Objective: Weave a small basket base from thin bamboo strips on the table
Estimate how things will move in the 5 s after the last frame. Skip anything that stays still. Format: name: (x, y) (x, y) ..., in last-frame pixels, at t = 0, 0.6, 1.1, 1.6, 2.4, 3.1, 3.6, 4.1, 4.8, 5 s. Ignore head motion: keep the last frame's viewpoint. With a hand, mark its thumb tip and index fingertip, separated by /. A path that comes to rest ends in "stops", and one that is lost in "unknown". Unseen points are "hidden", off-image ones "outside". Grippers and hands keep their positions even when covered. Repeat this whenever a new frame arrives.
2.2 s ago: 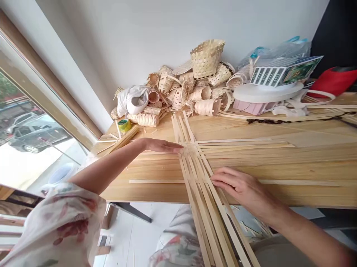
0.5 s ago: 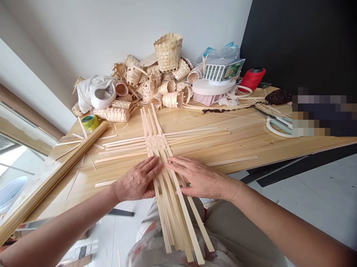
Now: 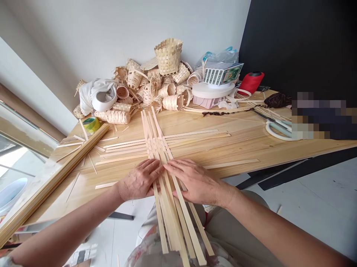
left hand: (162, 187)/(166, 167) (155, 174)/(163, 161) (158, 171)/(157, 158) (151, 163)/(156, 156) (153, 165)/(156, 158) (156, 166)/(157, 158) (156, 167)/(158, 156) (154, 163)/(156, 159) stops
right hand: (172, 191)/(164, 168) (167, 170)/(166, 167) (166, 166)/(166, 168) (167, 167)/(166, 166) (172, 160)/(173, 165) (178, 176)/(166, 165) (173, 170)/(166, 166) (169, 162)/(170, 163) (164, 162)/(167, 160) (165, 162)/(167, 160)

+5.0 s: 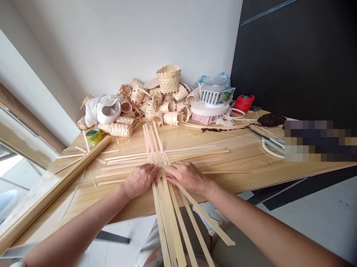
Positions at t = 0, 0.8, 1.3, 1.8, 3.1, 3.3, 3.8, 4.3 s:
left hand: (157, 177)/(157, 175) (154, 173)/(158, 166) (155, 173)/(159, 168) (154, 172)/(160, 166) stops
right hand: (167, 178)/(169, 175) (171, 175)/(169, 175) (172, 170)/(167, 168) (172, 169)/(166, 167) stops

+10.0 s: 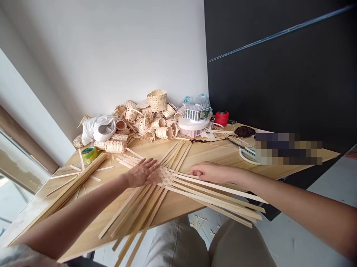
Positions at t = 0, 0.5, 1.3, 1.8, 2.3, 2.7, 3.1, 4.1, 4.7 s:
woven bamboo strip base: (163, 177) (170, 178) (173, 180) (172, 180) (161, 181) (163, 183) (162, 182) (162, 176) (163, 174)
left hand: (158, 184)/(161, 166) (168, 180)/(165, 169) (171, 180)/(167, 170) (169, 176)/(165, 170) (146, 172)/(146, 175) (153, 190)/(152, 175) (152, 184)/(152, 174) (161, 157)/(158, 153) (159, 153)/(157, 149)
right hand: (202, 179)/(194, 181) (200, 173)/(197, 175) (183, 170)/(182, 172) (183, 169)/(182, 172) (173, 166)/(173, 170) (175, 190)/(172, 174) (174, 187)/(170, 175) (158, 157)/(161, 153) (156, 154)/(158, 150)

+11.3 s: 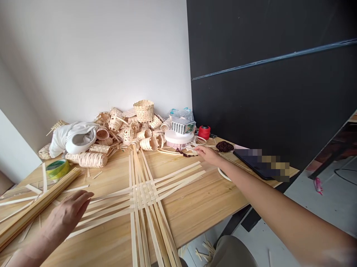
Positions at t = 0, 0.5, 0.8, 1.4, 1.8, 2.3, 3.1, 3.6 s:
single loose bamboo strip: hidden (206, 139) (215, 116) (128, 133) (133, 149) (127, 155) (166, 174) (161, 182)
left hand: (92, 201)/(95, 197) (116, 198)/(121, 195) (118, 192)/(121, 189) (162, 160)/(160, 147) (155, 165)/(154, 159) (141, 156)/(138, 153) (133, 168)/(135, 167) (138, 176)/(140, 172)
right hand: (197, 152)/(194, 152) (209, 141)/(209, 140) (217, 136)/(218, 135) (170, 150)/(168, 151) (182, 171)/(178, 174) unknown

